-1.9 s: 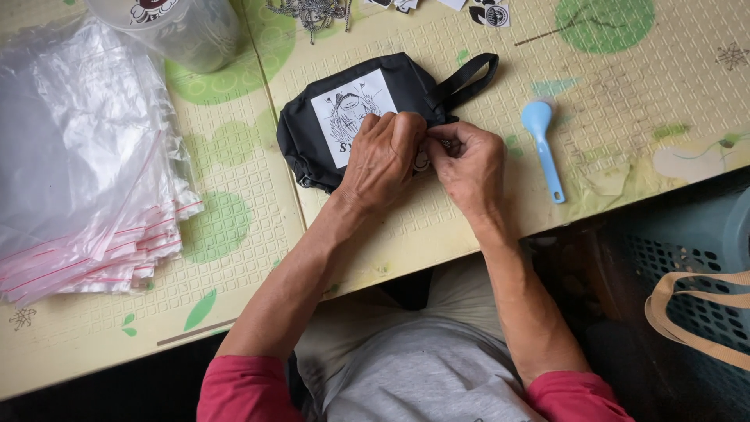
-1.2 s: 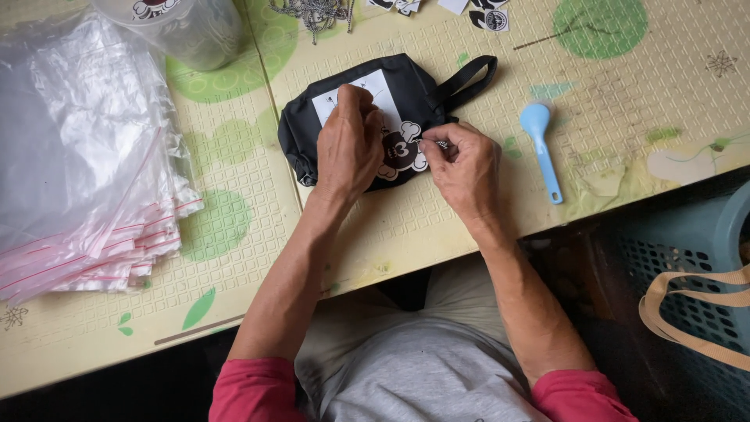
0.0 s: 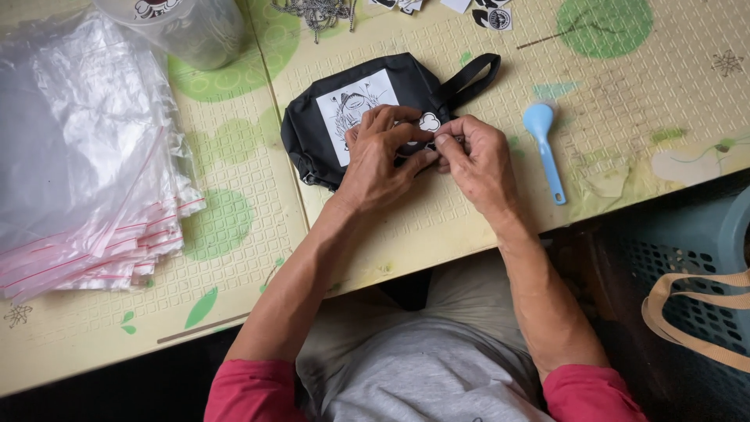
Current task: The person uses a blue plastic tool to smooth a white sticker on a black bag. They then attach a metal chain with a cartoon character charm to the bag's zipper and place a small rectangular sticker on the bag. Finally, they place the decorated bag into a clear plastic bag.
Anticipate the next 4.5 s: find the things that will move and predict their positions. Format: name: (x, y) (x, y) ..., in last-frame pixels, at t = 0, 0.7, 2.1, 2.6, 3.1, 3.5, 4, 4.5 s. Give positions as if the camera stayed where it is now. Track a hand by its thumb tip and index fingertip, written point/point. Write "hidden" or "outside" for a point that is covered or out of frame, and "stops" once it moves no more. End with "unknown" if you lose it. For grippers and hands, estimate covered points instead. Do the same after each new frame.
left hand: (431, 156)/(433, 139) (429, 138)/(430, 138) (431, 135)/(427, 138) (427, 135)/(426, 142) (428, 144)/(431, 139) (428, 140)/(430, 139) stops
right hand: (443, 136)/(436, 136) (451, 154)/(440, 142) (441, 152)/(439, 143) (448, 138)/(445, 136) (446, 139)/(443, 136) (443, 139)/(441, 134) (452, 150)/(456, 138) (459, 147)/(460, 139)

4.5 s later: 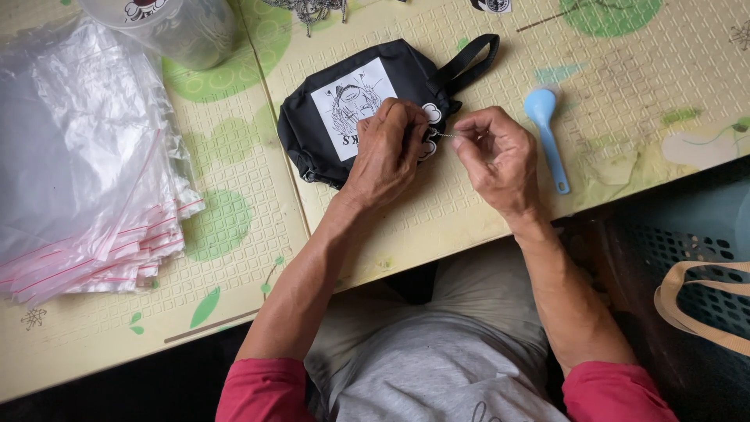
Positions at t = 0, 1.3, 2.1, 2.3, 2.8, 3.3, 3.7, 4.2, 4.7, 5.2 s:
left hand: (421, 127)/(422, 129) (437, 138)/(437, 122) (439, 133)/(442, 132) (437, 134)/(441, 130) (433, 131)/(433, 129) (433, 131)/(433, 130) (439, 135)/(440, 127) (438, 136)/(440, 132) stops
right hand: (457, 137)/(457, 128) (443, 126)/(439, 124) (443, 125)/(444, 123) (443, 126)/(444, 124) (443, 128)/(448, 117) (447, 123)/(450, 110) (445, 119)/(444, 119) (456, 118)/(453, 114) (462, 131)/(454, 126) (444, 139)/(437, 144)

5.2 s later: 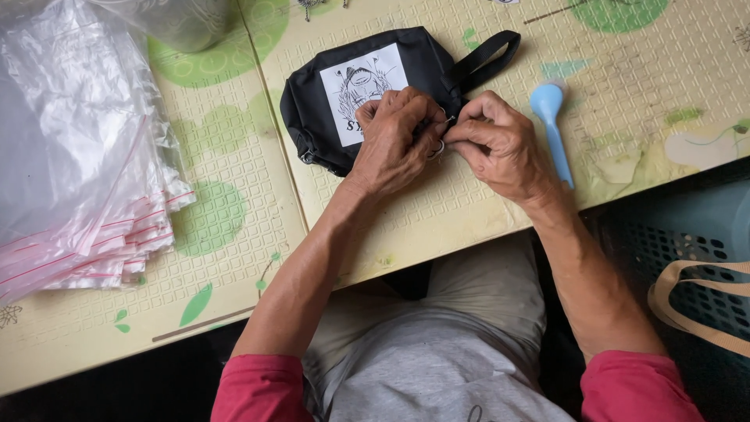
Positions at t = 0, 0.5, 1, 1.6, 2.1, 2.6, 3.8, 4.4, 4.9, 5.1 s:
left hand: (441, 132)/(442, 126) (443, 136)/(444, 127) (442, 132)/(442, 128) (438, 131)/(439, 126) (432, 130)/(437, 123) (433, 131)/(442, 128) (447, 133)/(438, 107) (417, 128)/(422, 103) (413, 127)/(418, 113) (414, 129)/(417, 115)
right hand: (450, 133)/(443, 139) (449, 131)/(445, 138) (457, 123)/(456, 126) (457, 130)/(451, 133) (452, 130)/(447, 133) (448, 130)/(446, 134) (451, 126)/(449, 131) (453, 130)/(450, 134) (449, 136)/(449, 140) (451, 137)/(450, 143)

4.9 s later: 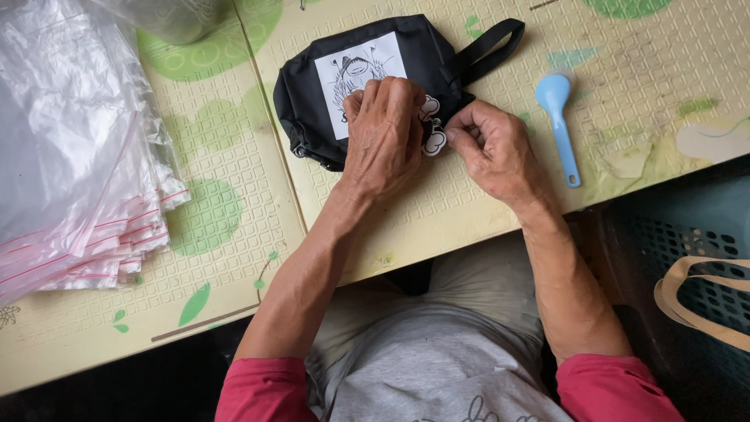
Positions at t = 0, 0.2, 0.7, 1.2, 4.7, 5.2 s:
black zip pouch with white label and strap: (366, 87) (366, 87) (368, 88) (367, 95) (366, 105) (366, 105)
skull-and-crossbones charm on metal chain: (414, 123) (415, 124) (412, 126) (424, 100) (405, 110) (405, 110)
left hand: (413, 121)/(417, 107) (414, 123)/(417, 109) (365, 73)/(348, 66) (282, 115)/(283, 87) (269, 41)/(240, 50) (292, 43)/(286, 31)
right hand: (450, 130)/(450, 134) (452, 132)/(451, 138) (429, 160)/(441, 131) (418, 146)/(445, 128) outside (330, 7)/(311, 13)

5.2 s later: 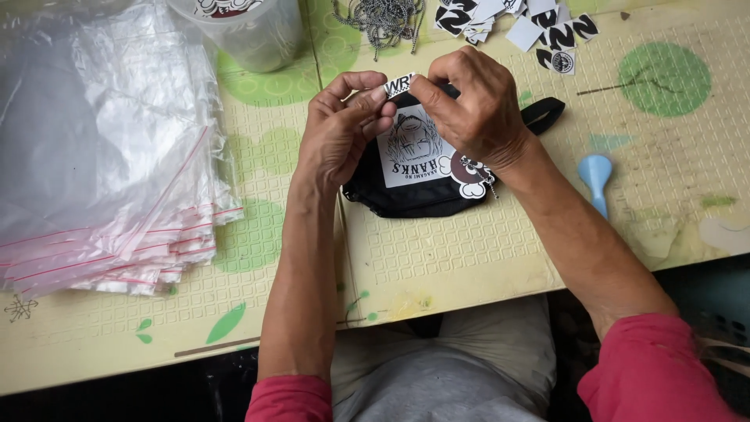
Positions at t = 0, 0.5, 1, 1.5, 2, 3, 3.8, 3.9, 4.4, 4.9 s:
small rectangular NAWRI sticker: (400, 86) (398, 89) (410, 98) (423, 106) (420, 104) (419, 103) (418, 100) (411, 101) (409, 106) (411, 125)
left hand: (386, 95)/(380, 82) (394, 101)/(387, 83) (413, 114)/(405, 87) (410, 99)/(406, 92) (405, 99)/(399, 95) (402, 105)/(392, 104) (392, 99)/(390, 93) (389, 99)/(385, 94) (388, 101)/(384, 101) (345, 107)/(335, 101)
right hand: (429, 72)/(415, 75) (412, 90)/(410, 84) (414, 111)/(409, 78) (427, 105)/(425, 81) (425, 119)/(425, 89) (434, 104)/(434, 81) (436, 101)/(434, 89) (430, 107)/(428, 94) (417, 121)/(423, 99) (424, 138)/(430, 115)

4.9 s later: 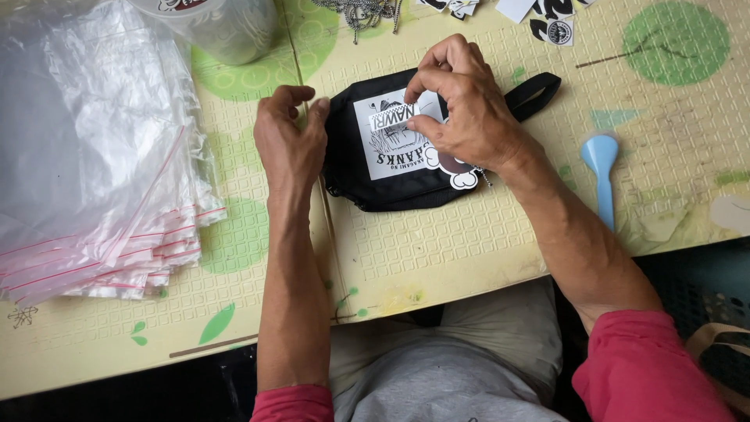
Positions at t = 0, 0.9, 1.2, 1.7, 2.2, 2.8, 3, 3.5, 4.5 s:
black zip pouch with white label and strap: (404, 140) (408, 138) (410, 141) (411, 141) (408, 143) (419, 129) (418, 129) (416, 138) (416, 138)
small rectangular NAWRI sticker: (393, 116) (393, 138) stops
clear plastic zip bag: (91, 147) (91, 147) (91, 147) (91, 147) (91, 147) (78, 151) (77, 145) (187, 120) (232, 174)
left hand: (323, 100)/(314, 94) (327, 114)/(330, 100) (334, 116)/(331, 103) (331, 114)/(334, 104) (329, 122)/(322, 107) (129, 184)/(120, 189) (127, 179)/(125, 190) (203, 187)/(205, 195) (171, 224)/(142, 239)
right hand: (409, 128)/(412, 103) (455, 74)/(461, 65) (509, 111)/(514, 117) (497, 126)/(502, 112) (534, 116)/(537, 117) (555, 105)/(570, 99) (552, 108)/(567, 100) (575, 101)/(584, 97) (316, 163)/(334, 147)

